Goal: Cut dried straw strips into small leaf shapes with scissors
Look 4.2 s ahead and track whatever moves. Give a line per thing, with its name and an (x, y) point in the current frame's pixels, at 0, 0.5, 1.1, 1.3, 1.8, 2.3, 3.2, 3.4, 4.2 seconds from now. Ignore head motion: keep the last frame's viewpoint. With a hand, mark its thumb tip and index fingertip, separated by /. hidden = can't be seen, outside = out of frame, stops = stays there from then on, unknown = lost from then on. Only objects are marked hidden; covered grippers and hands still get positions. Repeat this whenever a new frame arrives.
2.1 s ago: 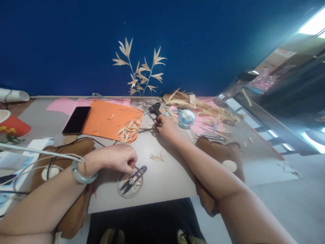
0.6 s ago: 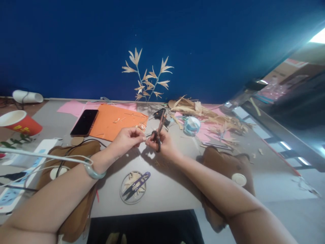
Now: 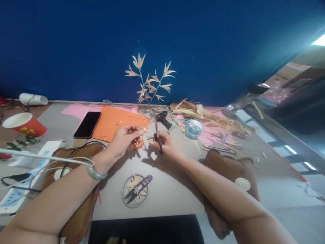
dark-handled scissors: (157, 134) (150, 141) (151, 141) (151, 141) (150, 141) (150, 139) (166, 130) (163, 131) (166, 130)
small dried straw piece: (143, 130) (140, 130) (141, 129) (140, 129) (140, 129) (140, 129) (148, 141) (149, 142) (148, 138)
left hand: (146, 131)/(140, 132) (143, 129)/(140, 132) (143, 129)/(140, 131) (143, 129)/(140, 131) (142, 129)/(139, 132) (143, 128)/(139, 132) (148, 146)/(150, 138) (148, 152)/(153, 137) (150, 138)/(147, 141)
right hand: (147, 144)/(156, 142) (145, 152)/(157, 148) (146, 151)/(158, 149) (147, 150)/(159, 148) (147, 150)/(159, 148) (147, 149)/(161, 147) (150, 142)/(157, 138) (149, 145)/(155, 141) (149, 141)/(157, 139)

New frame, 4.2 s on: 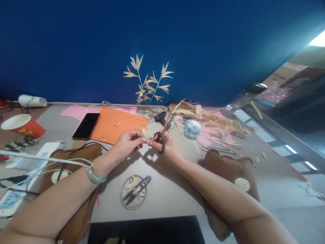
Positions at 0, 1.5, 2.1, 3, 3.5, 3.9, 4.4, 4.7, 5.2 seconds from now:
dark-handled scissors: (165, 130) (148, 139) (148, 142) (153, 137) (158, 131) (158, 130) (166, 127) stops
small dried straw piece: (146, 139) (135, 127) (139, 131) (140, 133) (141, 156) (133, 181) hidden hidden hidden
left hand: (148, 138)/(145, 142) (139, 128)/(137, 132) (141, 133)/(141, 139) (143, 134)/(140, 139) (143, 155)/(139, 161) (131, 186)/(122, 183) (128, 134)/(131, 133) (132, 133)/(137, 131) (135, 134)/(136, 138)
right hand: (147, 142)/(155, 139) (143, 150)/(154, 151) (143, 154)/(151, 153) (146, 143)/(154, 148) (149, 137)/(156, 144) (148, 137)/(155, 143) (155, 133)/(160, 138) stops

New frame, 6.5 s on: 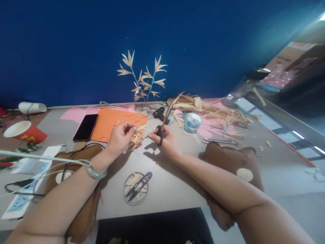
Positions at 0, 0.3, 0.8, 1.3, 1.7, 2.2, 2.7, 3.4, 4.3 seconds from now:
dark-handled scissors: (166, 121) (167, 124) (162, 128) (147, 137) (146, 140) (146, 138) (147, 137) (145, 138) (144, 138)
dried straw strip: (141, 128) (148, 135) (146, 140) (137, 128) (137, 129) (137, 129) (133, 125) (130, 124) (129, 124)
left hand: (136, 128)/(136, 129) (144, 136)/(144, 138) (149, 142)/(145, 145) (140, 128)/(136, 128) (139, 127)/(136, 132) (139, 127)/(137, 133) (138, 128)/(133, 126) (138, 127)/(132, 126) (136, 129)/(131, 123)
right hand: (148, 134)/(156, 133) (150, 134)/(157, 132) (146, 140)/(153, 137) (141, 148)/(150, 146) (140, 149)/(151, 148) (139, 150)/(152, 149) (140, 147)/(150, 146) (139, 150)/(150, 148) (140, 151)/(152, 149)

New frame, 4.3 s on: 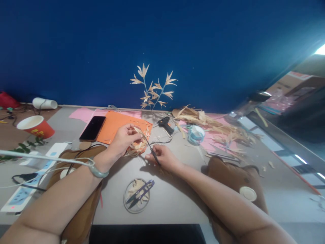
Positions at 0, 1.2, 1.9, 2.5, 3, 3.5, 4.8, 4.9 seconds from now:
dark-handled scissors: (149, 144) (168, 138) (168, 137) (150, 145) stops
dried straw strip: (137, 129) (151, 145) (150, 144) (140, 131) (140, 130) (140, 130) (143, 135) (143, 135)
left hand: (143, 135)/(138, 129) (151, 150)/(152, 143) (151, 141)/(149, 143) (143, 133)/(139, 130) (144, 134)/(139, 130) (144, 133)/(139, 131) (145, 134)/(142, 139) (144, 134)/(141, 139)
right hand: (144, 157)/(156, 157) (152, 146)/(158, 144) (151, 146)/(157, 146) (144, 158)/(155, 155) (144, 158)/(155, 156) (145, 154)/(156, 156) stops

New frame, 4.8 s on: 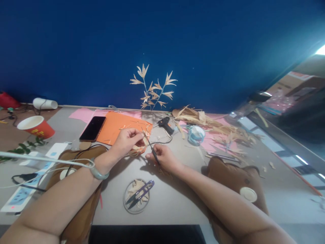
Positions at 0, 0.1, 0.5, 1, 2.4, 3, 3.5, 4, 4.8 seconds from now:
dark-handled scissors: (151, 146) (151, 146) (163, 137) (167, 138) (151, 148) (152, 145) (155, 143) (164, 134) (164, 136)
dried straw strip: (143, 136) (143, 135) (147, 138) (149, 147) (144, 137) (142, 137) (142, 136) (142, 173) (135, 188)
left hand: (145, 134)/(142, 139) (144, 134)/(141, 139) (149, 142)/(146, 141) (151, 149)/(148, 151) (145, 137)/(142, 140) (145, 135)/(141, 140) (141, 132)/(142, 137) (145, 168)/(140, 174) (133, 187)/(137, 191)
right hand: (145, 156)/(156, 156) (145, 155)/(156, 156) (150, 147)/(159, 147) (150, 149)/(157, 146) (145, 158)/(155, 156) (146, 153)/(157, 155) (148, 150)/(157, 151) (154, 141)/(161, 146) (155, 140)/(160, 146)

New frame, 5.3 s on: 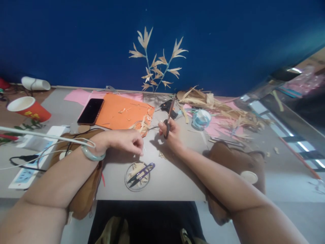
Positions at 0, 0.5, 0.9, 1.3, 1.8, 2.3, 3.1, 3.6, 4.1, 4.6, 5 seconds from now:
dark-handled scissors: (170, 117) (168, 119) (169, 118) (168, 118) (168, 117) (168, 119) (167, 119) (169, 118) (153, 150) (153, 157) (152, 156)
left hand: (142, 154)/(138, 158) (141, 126)/(145, 123) (142, 122)/(147, 122) (138, 123)/(140, 121) (144, 133)/(145, 134) (143, 144)/(142, 147) (142, 141)/(142, 142) (139, 163)/(137, 165) (136, 164)/(132, 164) (137, 167)/(132, 163) (135, 162)/(132, 160)
right hand: (159, 123)/(164, 129) (157, 123)/(163, 129) (158, 123)/(164, 129) (158, 123)/(164, 129) (158, 124)/(164, 129) (157, 125)/(163, 129) (157, 125)/(162, 129) (157, 124)/(163, 128) (152, 166)/(153, 156) (154, 165)/(155, 158) (151, 163)/(153, 156)

